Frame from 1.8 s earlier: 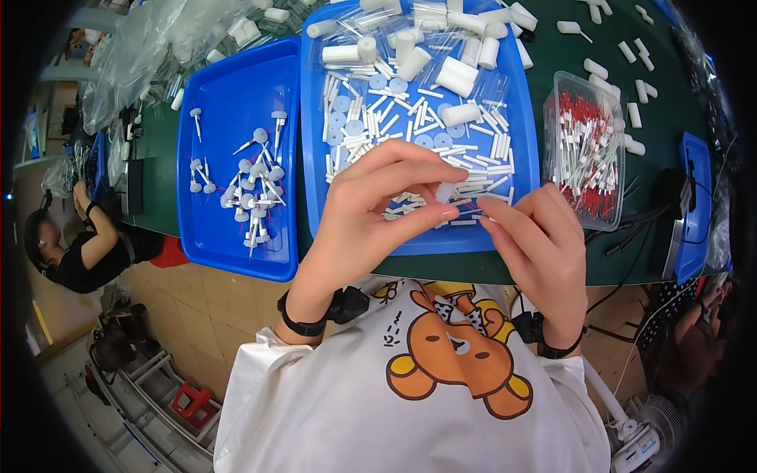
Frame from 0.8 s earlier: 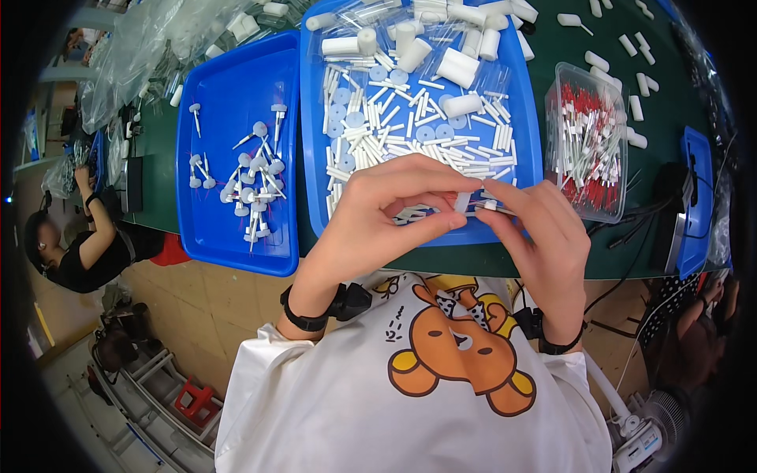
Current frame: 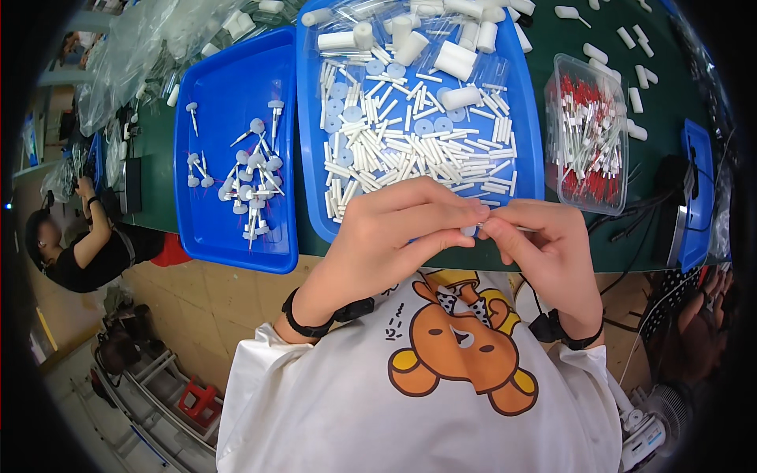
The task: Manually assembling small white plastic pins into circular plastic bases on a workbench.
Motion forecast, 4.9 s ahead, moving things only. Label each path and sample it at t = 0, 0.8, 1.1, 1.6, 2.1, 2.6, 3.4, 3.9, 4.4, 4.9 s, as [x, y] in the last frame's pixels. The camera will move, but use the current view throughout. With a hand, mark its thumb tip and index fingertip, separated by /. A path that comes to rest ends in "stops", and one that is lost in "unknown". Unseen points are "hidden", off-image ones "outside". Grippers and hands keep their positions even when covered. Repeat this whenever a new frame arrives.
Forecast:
round grey-white plastic base: [470, 228] [459, 220] [437, 206] stops
bunch of white pins with red wires: hidden hidden hidden hidden hidden [588, 111] [634, 128] [670, 154] [484, 118] [488, 126]
left hand: [458, 244]/[474, 216] [450, 241]/[464, 208] [382, 181]/[383, 150] [371, 136]/[356, 88] [378, 133]/[363, 89] [379, 134]/[364, 92] unknown
right hand: [485, 230]/[482, 236] [515, 217]/[514, 214] [608, 158]/[610, 135] [569, 146]/[584, 138] [568, 140]/[588, 139] [572, 133]/[590, 132] [630, 138]/[625, 122] [673, 154]/[652, 140] [482, 149]/[500, 147] [501, 165]/[512, 158]

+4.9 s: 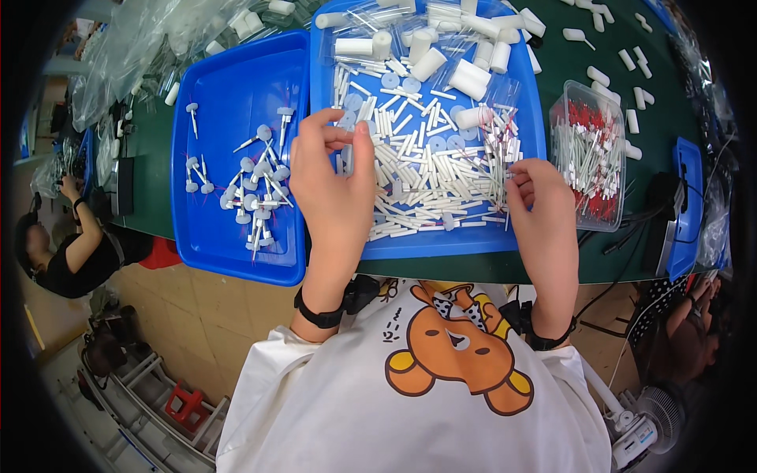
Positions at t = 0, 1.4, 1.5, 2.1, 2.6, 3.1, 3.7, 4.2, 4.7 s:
round grey-white plastic base: hidden hidden hidden hidden [375, 131] [438, 197] [440, 201] [443, 198] [462, 219]
white pin with red wires: hidden [514, 208] [525, 204] [537, 195] [533, 192] [508, 217] [506, 217] [498, 234] [483, 227]
left hand: [362, 130]/[343, 117] [394, 202]/[431, 167] [400, 192]/[420, 154] [350, 140]/[344, 111] [378, 144]/[371, 126] [451, 235]/[438, 167] [450, 234]/[443, 179] [447, 227]/[445, 176] [462, 256]/[469, 201]
right hand: [508, 183]/[518, 176] [522, 209]/[518, 189] [527, 208]/[525, 188] [538, 204]/[541, 181] [536, 205]/[539, 182] [512, 231]/[520, 214] [513, 227]/[520, 206] [508, 244]/[512, 215] [491, 244]/[498, 218]

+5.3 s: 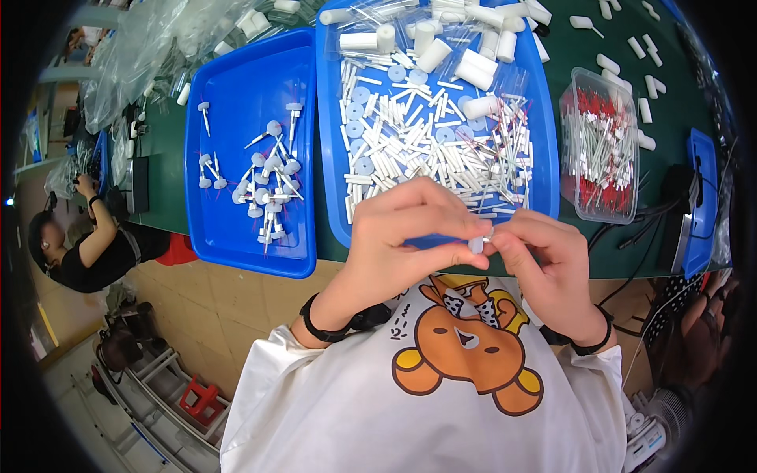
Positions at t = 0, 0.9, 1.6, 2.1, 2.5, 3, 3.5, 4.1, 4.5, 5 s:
round grey-white plastic base: hidden hidden hidden hidden [383, 141] [414, 170] [443, 188] [467, 203] [467, 213] [460, 219]
white pin with red wires: hidden hidden [510, 147] [534, 138] [556, 139] [518, 204] [510, 191] [483, 209] [483, 217] [473, 216]
left hand: [474, 265]/[479, 227] [366, 152]/[362, 137] [359, 137]/[345, 126] [349, 122]/[339, 121] [368, 131]/[380, 124] [403, 171]/[414, 149] [426, 191]/[446, 161] [454, 220]/[459, 178] [462, 231]/[462, 191] [456, 236]/[457, 205]
right hand: [493, 242]/[486, 242] [509, 163]/[512, 152] [526, 172]/[521, 153] [544, 155]/[540, 148] [557, 165]/[544, 132] [518, 204]/[497, 179] [504, 202]/[507, 172] [497, 227]/[493, 189] [482, 230]/[490, 207] [478, 212]/[472, 244]

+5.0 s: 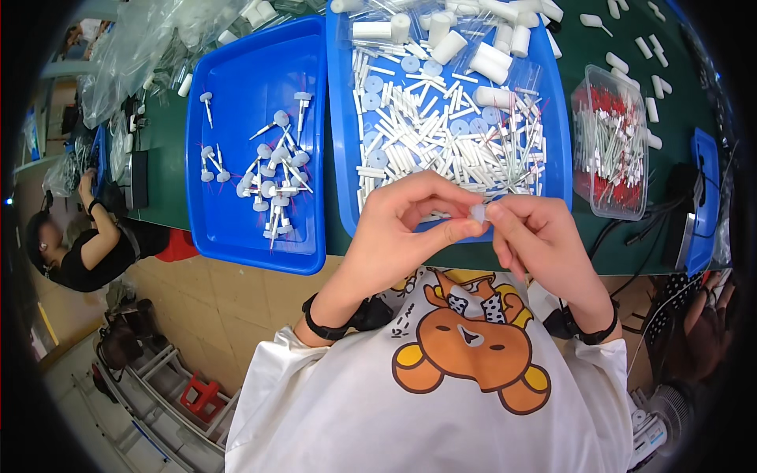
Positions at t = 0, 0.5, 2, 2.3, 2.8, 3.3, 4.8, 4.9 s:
round grey-white plastic base: hidden hidden [433, 182] [436, 188] [443, 195] [454, 204] hidden hidden
left hand: [474, 230]/[475, 199] [379, 156]/[376, 137] [421, 189]/[449, 165] [427, 192]/[453, 171] [446, 208]/[453, 177] [457, 238]/[454, 180] [359, 169]/[362, 154] [376, 175]/[370, 157]
right hand: [495, 206]/[488, 238] [508, 144]/[516, 134] [490, 228]/[489, 205] [493, 231]/[490, 207] [490, 233]/[494, 206] [502, 237]/[502, 203] [499, 162]/[503, 147] [502, 159]/[508, 147]

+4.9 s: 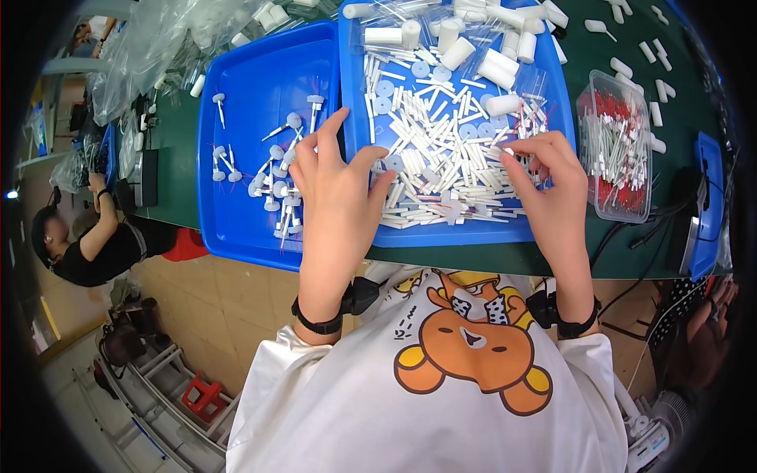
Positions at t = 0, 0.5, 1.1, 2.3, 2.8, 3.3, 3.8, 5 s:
round grey-white plastic base: [383, 164] [388, 151] [435, 189] [484, 190] [501, 210] [499, 259] hidden hidden
white pin with red wires: [507, 153] [523, 161] [504, 213] [532, 202] [534, 210] [511, 249] hidden hidden
left hand: [386, 177]/[380, 160] [386, 161]/[377, 146] [411, 181]/[450, 187] [477, 197]/[488, 188] [497, 241]/[496, 218] [486, 283]/[492, 247] [387, 202]/[384, 177] [369, 180]/[375, 155]
right hand: [508, 162]/[514, 151] [518, 173]/[523, 158] [496, 225]/[504, 203] [541, 212]/[539, 191] [532, 219]/[534, 207] [509, 251]/[508, 255] [466, 204]/[469, 208] [525, 139]/[537, 136]

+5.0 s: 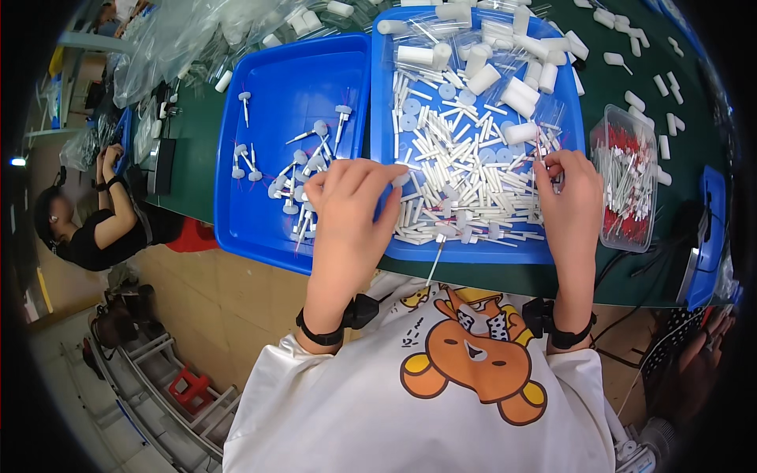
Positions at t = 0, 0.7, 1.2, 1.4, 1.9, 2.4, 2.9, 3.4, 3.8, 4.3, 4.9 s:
round grey-white plastic base: [401, 177] [432, 199] [457, 212] [462, 219] [486, 244] [480, 266] hidden hidden hidden hidden hidden
white pin with red wires: [542, 154] [517, 231] [508, 229] [517, 227] [504, 247] hidden hidden hidden hidden hidden hidden
round grey-white plastic base: hidden hidden hidden hidden hidden hidden hidden [411, 203] [413, 202] [451, 204] [464, 226]
white pin with red wires: hidden hidden hidden hidden hidden hidden hidden hidden [548, 159] [551, 203] [525, 228]
left hand: [390, 193]/[398, 170] [426, 224]/[429, 164] [448, 240]/[456, 188] [455, 243]/[466, 197] [476, 274]/[488, 227] [478, 280]/[488, 250] [398, 213]/[398, 202] [399, 210]/[404, 196] [409, 212]/[418, 188] [433, 218]/[449, 176] [444, 244]/[460, 197]
right hand: [539, 166]/[551, 164] [520, 239]/[518, 204] [525, 258]/[515, 202] [533, 255]/[526, 203] [501, 260]/[512, 235] [487, 271]/[486, 286] [504, 224]/[518, 209] [580, 180]/[585, 177] [551, 170]/[559, 162] [575, 214]/[571, 198] [554, 239]/[551, 222]

